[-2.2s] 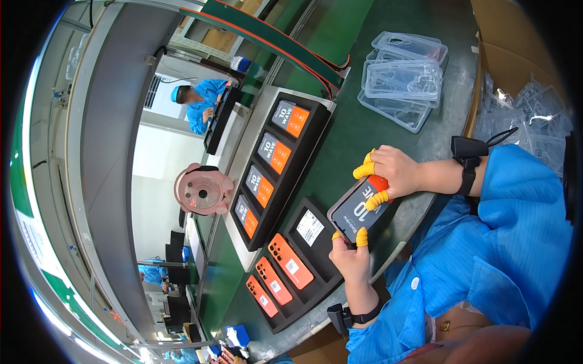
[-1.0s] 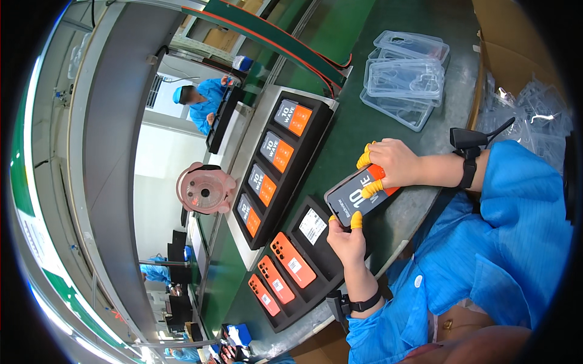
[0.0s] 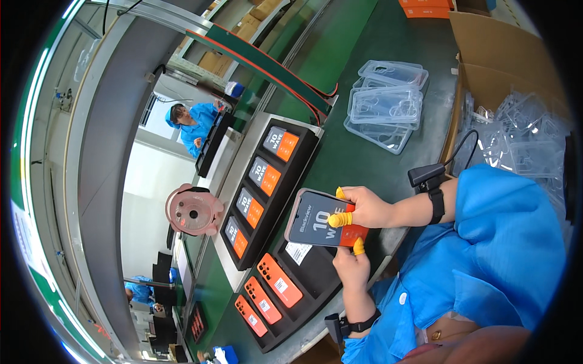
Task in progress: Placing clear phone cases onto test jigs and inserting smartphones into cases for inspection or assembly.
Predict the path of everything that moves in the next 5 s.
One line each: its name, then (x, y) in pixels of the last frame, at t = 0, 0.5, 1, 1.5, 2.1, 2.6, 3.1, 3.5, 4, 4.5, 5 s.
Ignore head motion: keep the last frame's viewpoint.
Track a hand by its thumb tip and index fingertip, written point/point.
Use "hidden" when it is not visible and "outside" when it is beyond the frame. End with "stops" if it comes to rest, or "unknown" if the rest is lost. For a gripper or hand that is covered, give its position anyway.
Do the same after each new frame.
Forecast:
orange smartphone in clear case: (328, 221) (323, 221) (291, 260) (311, 255) (302, 249) stops
orange smartphone: (280, 280) (280, 280) (280, 280) (280, 280) (273, 278) (278, 277) (314, 236) (340, 187) (364, 108) (376, 106) (349, 173)
clear phone case: (385, 106) (385, 106) (381, 106) (370, 93) (364, 205) (371, 207) (391, 213) (391, 213) (352, 213) (383, 212) (391, 216)
left hand: (357, 242)/(349, 236) (351, 240)/(340, 233) (298, 287)/(300, 279) (315, 276)/(301, 285) (284, 287)/(274, 297) (273, 288)/(276, 287) (309, 257)/(311, 247) (377, 234)/(356, 225) (328, 250)/(346, 243) (374, 239)/(368, 232) (398, 260)/(362, 238)
right hand: (331, 226)/(334, 212) (328, 224)/(330, 210) (388, 125)/(386, 106) (384, 97)/(379, 85) (351, 190)/(348, 174) (370, 211)/(360, 211) (376, 202)/(374, 188) (360, 193)/(356, 183) (387, 113)/(376, 96) (400, 117)/(388, 97) (382, 173)/(371, 157)

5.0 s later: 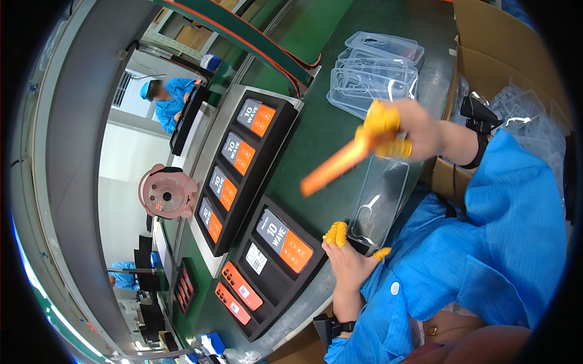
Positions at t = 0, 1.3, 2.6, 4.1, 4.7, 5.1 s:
orange smartphone: (348, 158) (333, 227) (295, 255) (266, 269) stops
clear phone case: hidden hidden (374, 95) (376, 89) (349, 200) (363, 195)
left hand: (385, 247)/(348, 223) (346, 248)/(328, 239) (342, 259)/(337, 251) (250, 288)/(243, 297) (251, 289)/(246, 296) (233, 289)/(238, 288)
right hand: (379, 155)/(367, 135) (360, 230)/(326, 189) (313, 266)/(307, 238) (373, 106)/(371, 97) (364, 163)/(371, 145) (384, 147)/(384, 134)

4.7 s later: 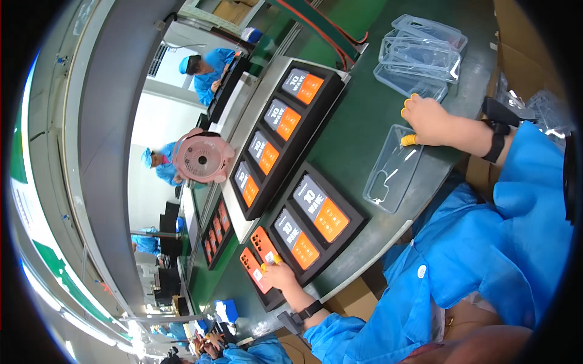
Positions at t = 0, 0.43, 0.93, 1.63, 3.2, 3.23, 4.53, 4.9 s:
orange smartphone: (267, 249) (269, 253) (368, 147) (384, 176) (389, 184) (386, 185) (391, 186) (379, 187)
clear phone case: (394, 168) (407, 164) (407, 164) hidden hidden hidden hidden hidden
left hand: (277, 259)/(271, 266) (259, 258)/(263, 257) (386, 198)/(358, 184) (392, 216)/(343, 191) (358, 223)/(343, 205) (356, 223)/(341, 205) (355, 221)/(340, 206) (349, 217)/(336, 204)
right hand: (406, 140)/(413, 123) (425, 127)/(426, 115) (380, 155)/(376, 139) (405, 198)/(361, 158) (380, 184)/(366, 176) (379, 184)/(365, 177) (389, 186)/(360, 157) (390, 183)/(371, 177)

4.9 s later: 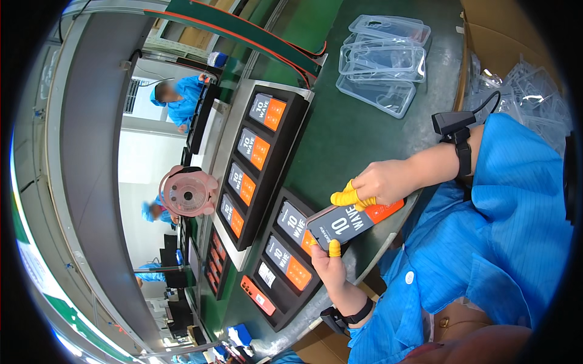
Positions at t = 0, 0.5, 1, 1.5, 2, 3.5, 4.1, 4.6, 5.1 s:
left hand: (336, 239)/(322, 228) (339, 241)/(325, 230) (339, 240)/(326, 230) (339, 239)/(326, 228) (337, 238)/(324, 227) (341, 236)/(326, 225) (335, 239)/(320, 228) (331, 241)/(318, 230) (361, 251)/(343, 225)
right hand: (371, 202)/(351, 200) (372, 201)/(357, 192) (371, 204)/(359, 197) (367, 201)/(352, 198) (358, 196)/(350, 196) (376, 204)/(361, 198) (371, 201)/(360, 197) (363, 205)/(349, 190) (361, 212)/(350, 201)

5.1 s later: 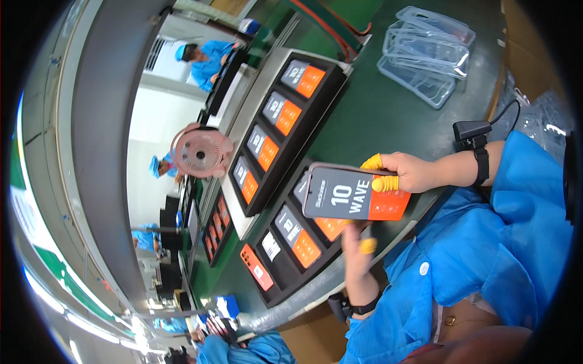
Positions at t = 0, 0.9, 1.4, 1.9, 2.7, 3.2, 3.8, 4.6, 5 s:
orange smartphone: (356, 194) (341, 188) (333, 192) (328, 208) (272, 262) stops
orange smartphone: (256, 268) (256, 268) (256, 268) (256, 268) (250, 270) (247, 273) (323, 200) (391, 190) (371, 196)
clear phone case: (416, 80) (416, 80) (416, 80) (416, 80) (365, 113) (370, 110) (400, 193) hidden hidden
clear phone case: hidden hidden hidden hidden (366, 109) (372, 106) (394, 116) stops
left hand: (369, 235)/(350, 205) (375, 216)/(369, 205) (369, 207)/(359, 202) (325, 240)/(327, 225) (253, 283)/(252, 291) (240, 281)/(242, 278) (319, 231)/(319, 215) (386, 225)/(357, 202) (387, 245)/(357, 218)
right hand: (374, 192)/(362, 180) (334, 180)/(319, 150) (338, 186)/(322, 162) (335, 173)/(323, 162) (397, 125)/(385, 117) (402, 125)/(397, 111) (394, 187)/(378, 172) (414, 198)/(380, 160) (394, 206)/(366, 158)

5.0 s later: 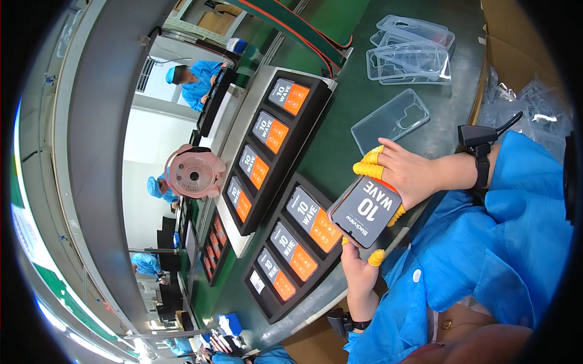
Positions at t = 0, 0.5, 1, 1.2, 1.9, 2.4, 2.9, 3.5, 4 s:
orange smartphone in clear case: (313, 218) (313, 218) (313, 218) (313, 218) (313, 218) (313, 218) (266, 143) (281, 93) (281, 93)
orange smartphone: (293, 250) (293, 250) (293, 250) (293, 250) (293, 250) (293, 250) (248, 193) (263, 130) (263, 130)
orange smartphone: (276, 274) (276, 274) (276, 274) (276, 274) (276, 274) (276, 274) (230, 233) (245, 166) (245, 166)
orange smartphone: (368, 206) (367, 208) (327, 218) (327, 224) (256, 295) (265, 291) (218, 261) (231, 196) (231, 196)
black foam tray: (297, 248) (297, 248) (297, 248) (297, 248) (297, 248) (297, 245) (252, 192) (264, 144) (264, 145)
left hand: (386, 251)/(355, 228) (366, 239)/(347, 231) (384, 238)/(358, 218) (366, 234)/(355, 226) (253, 313)/(257, 309) (267, 316)/(269, 318) (215, 292)/(216, 283) (239, 243)/(241, 245) (231, 246)/(222, 248)
right hand: (391, 214)/(360, 169) (386, 215)/(362, 173) (337, 242)/(328, 211) (340, 245)/(331, 218) (342, 193)/(344, 178) (349, 227)/(343, 194) (300, 123)/(294, 105) (297, 86)/(297, 72) (339, 228)/(332, 224)

